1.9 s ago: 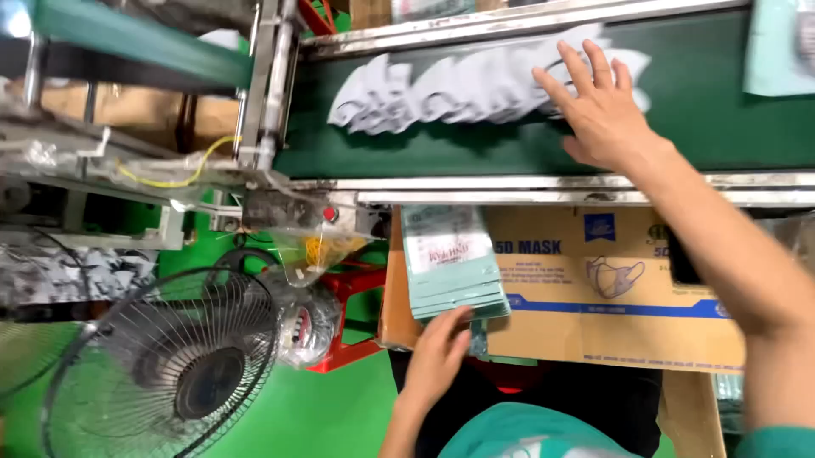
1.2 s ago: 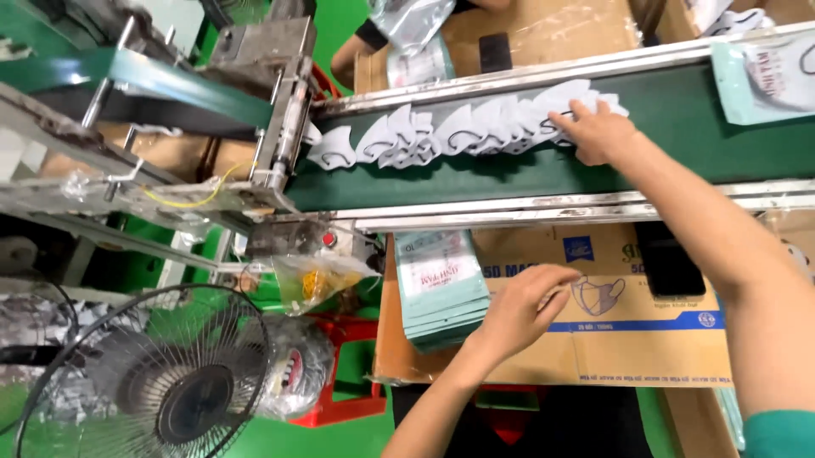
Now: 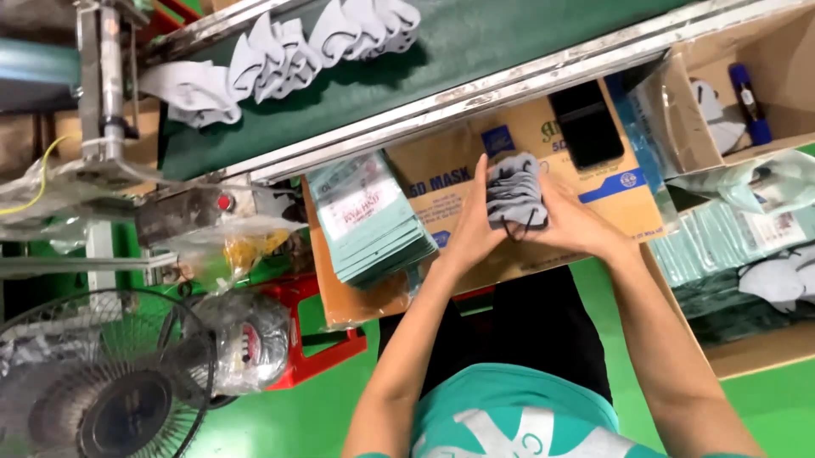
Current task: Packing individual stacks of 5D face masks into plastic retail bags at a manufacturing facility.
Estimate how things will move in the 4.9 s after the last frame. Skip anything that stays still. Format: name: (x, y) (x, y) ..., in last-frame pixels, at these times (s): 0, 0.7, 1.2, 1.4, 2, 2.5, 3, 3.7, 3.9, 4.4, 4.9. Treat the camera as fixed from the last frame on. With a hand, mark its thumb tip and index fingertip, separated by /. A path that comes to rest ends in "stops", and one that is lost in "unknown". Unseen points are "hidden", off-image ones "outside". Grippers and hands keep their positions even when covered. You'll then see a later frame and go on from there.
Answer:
stack of grey face masks: (514, 193) (501, 205) (520, 228) (523, 197) (481, 218) (518, 201) (526, 208) (458, 187) (407, 205) (417, 220) (410, 225)
mint green plastic retail bag: (359, 204) (359, 204) (359, 204) (359, 204) (359, 204) (359, 204) (359, 204) (367, 189) (354, 191) (359, 199) (361, 198)
left hand: (518, 224)/(480, 154) (500, 233)/(473, 182) (483, 211)/(484, 195) (464, 199)/(465, 183) (462, 237)/(444, 210) (502, 212)/(496, 187) (527, 230)/(493, 162) (386, 211)/(384, 211) (385, 202)/(387, 197) (397, 241)/(389, 241) (408, 238)/(411, 224)
right hand: (516, 237)/(519, 163) (511, 237)/(539, 145) (546, 221)/(542, 203) (557, 185)/(554, 165) (536, 188)/(553, 169) (553, 211)/(562, 144) (514, 228)/(550, 148) (486, 169)/(479, 160) (422, 186)/(421, 184) (436, 208)/(442, 192) (468, 233)/(466, 215)

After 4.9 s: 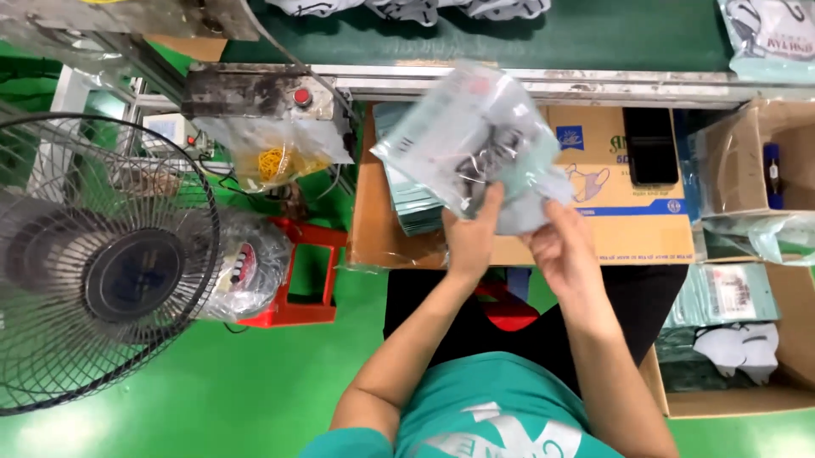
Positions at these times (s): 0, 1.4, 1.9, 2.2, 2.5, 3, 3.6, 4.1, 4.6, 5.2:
stack of grey face masks: (512, 178) (477, 231) (562, 183) hidden hidden hidden hidden hidden hidden hidden
mint green plastic retail bag: (469, 140) (479, 207) (577, 168) hidden hidden hidden hidden hidden hidden hidden
stack of grey face masks: hidden outside outside outside outside (499, 78) (563, 180) (555, 177) (476, 171) (545, 165)
mint green plastic retail bag: (405, 178) (405, 178) (405, 178) (405, 178) (405, 178) (405, 178) (405, 178) (405, 178) (430, 135) (525, 103)
left hand: (502, 191)/(501, 181) (443, 192)/(442, 183) (499, 178)/(488, 144) (501, 175)/(494, 143) (521, 165)/(520, 137) (499, 111)/(501, 54) (566, 211)/(532, 140) (505, 193)/(505, 159) (441, 170)/(446, 160) (529, 180)/(528, 164)
right hand: (556, 202)/(554, 186) (528, 184)/(528, 181) (601, 161)/(613, 150) unknown

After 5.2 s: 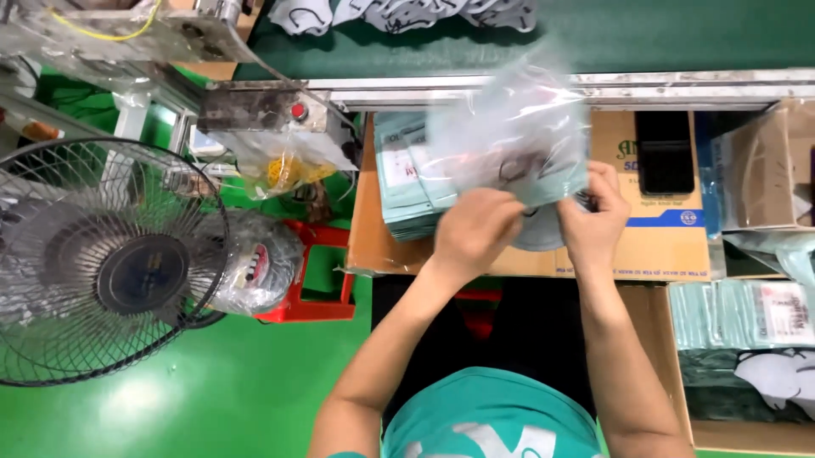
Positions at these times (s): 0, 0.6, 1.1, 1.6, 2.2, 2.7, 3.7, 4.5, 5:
stack of grey face masks: (541, 197) (542, 180) (568, 187) (545, 237) (452, 240) (512, 226) hidden hidden hidden
mint green plastic retail bag: (512, 137) (519, 160) (585, 182) (543, 214) (441, 220) (507, 208) hidden hidden hidden
stack of grey face masks: hidden hidden hidden hidden hidden hidden outside (578, 213) (596, 198)
mint green plastic retail bag: (414, 163) (414, 163) (414, 163) (414, 163) (414, 163) (414, 163) (417, 152) (430, 169) (430, 169)
left hand: (513, 218)/(507, 203) (538, 201)/(515, 187) (580, 224)/(580, 192) (494, 199)/(491, 191) (416, 207)/(418, 204) (483, 209)/(478, 192) (426, 168)/(416, 145) (570, 244)/(550, 171) (493, 219)/(490, 192)
right hand: (552, 190)/(563, 178) (582, 212)/(581, 191) (591, 215)/(601, 191) (605, 184)/(604, 174) (507, 206)/(508, 203) (546, 206)/(555, 198) (462, 15)/outside (559, 238)/(606, 176) (613, 194)/(603, 195)

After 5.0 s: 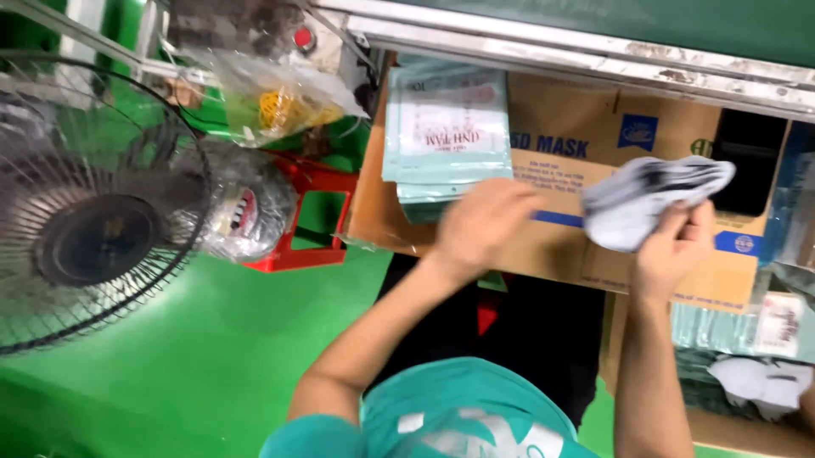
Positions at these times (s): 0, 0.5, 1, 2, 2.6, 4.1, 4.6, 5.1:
stack of grey face masks: (647, 200) (508, 174) (604, 196) (637, 218) (612, 268) hidden hidden hidden
mint green plastic retail bag: (448, 125) (449, 122) (568, 125) (640, 219) (619, 248) hidden hidden hidden
stack of grey face masks: hidden hidden hidden hidden hidden outside outside (635, 225)
mint green plastic retail bag: hidden hidden (446, 128) (446, 128) (446, 128) (466, 147) (448, 138) (448, 138)
left hand: (524, 218)/(529, 187) (464, 165)/(469, 156) (572, 221)/(579, 213) (635, 257)/(658, 215) (563, 206)/(566, 205) (421, 160)/(384, 129) (526, 107)/(521, 14) (596, 255)/(605, 168)
right hand: (670, 201)/(656, 198) (536, 169)/(542, 149) (619, 192)/(634, 185) (643, 247)/(667, 226) (720, 238)/(723, 228) (724, 13)/outside outside (612, 252)/(694, 184)

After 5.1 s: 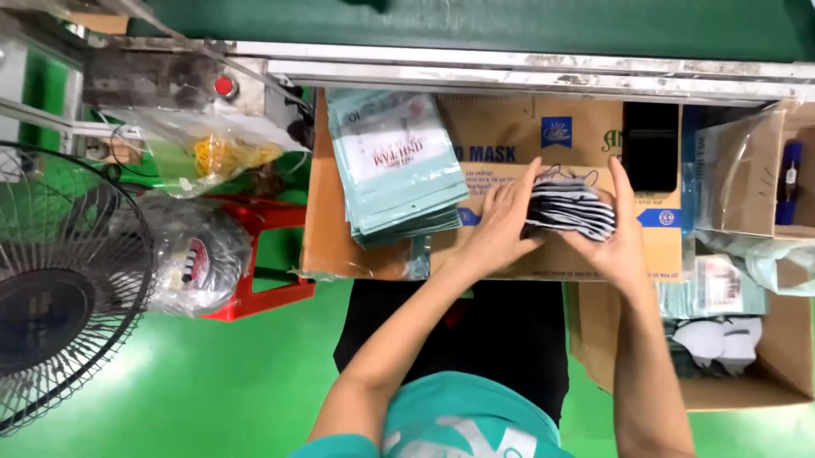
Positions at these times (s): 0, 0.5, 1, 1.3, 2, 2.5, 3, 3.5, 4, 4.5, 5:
stack of grey face masks: (569, 207) (555, 200) (554, 176) (452, 185) (527, 194) (509, 154) (527, 240) (568, 262) (562, 270) (600, 233) hidden
mint green plastic retail bag: (399, 153) (399, 153) (404, 151) (397, 142) (512, 143) (488, 134) (528, 235) (566, 241) (558, 255) (618, 224) (671, 111)
left hand: (544, 241)/(534, 159) (544, 224)/(529, 159) (413, 188)/(410, 178) (414, 178)/(418, 168) (477, 207)/(448, 174) (508, 220)/(498, 203) (551, 239)/(551, 222) (526, 231)/(519, 221) (526, 233)/(522, 230) (544, 230)/(531, 190) (435, 213)/(420, 180)
right hand: (557, 236)/(614, 162) (546, 229)/(599, 165) (588, 166)/(575, 174) (473, 171)/(467, 157) (555, 190)/(568, 175) (532, 206)/(528, 210) (558, 256)/(561, 230) (632, 217)/(636, 199) (623, 211)/(624, 211) (629, 211)/(641, 211) outside

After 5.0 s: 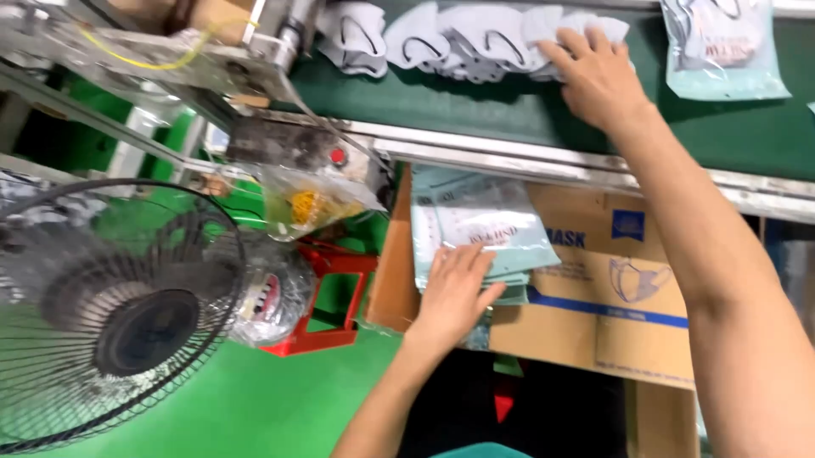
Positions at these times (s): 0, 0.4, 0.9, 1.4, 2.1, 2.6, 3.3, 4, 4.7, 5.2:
mint green plastic retail bag: (760, 229) outside hidden hidden hidden hidden hidden hidden hidden hidden
stack of grey face masks: (573, 41) (589, 201) (639, 298) (644, 294) (551, 268) (619, 284) (609, 264) (646, 402) (612, 438) hidden
mint green plastic retail bag: (494, 226) (475, 218) (475, 218) (475, 218) (494, 216) (597, 235) (588, 241) (639, 338) (625, 377) outside
left hand: (501, 287)/(490, 254) (566, 214)/(569, 164) (624, 338)/(615, 249) (615, 319)/(611, 257) (509, 265)/(515, 259) (592, 318)/(593, 307) (612, 352)/(616, 342) (584, 364)/(588, 354) (602, 403)/(599, 397) (452, 284)/(440, 252)
right hand: (569, 90)/(542, 45) (619, 225)/(611, 183) (615, 319)/(679, 257) (656, 302)/(663, 277) (569, 256)/(570, 242) (635, 284)/(644, 274) (632, 310)/(633, 292) (740, 403)/(761, 396) (664, 395)/(668, 399) (771, 156)/outside

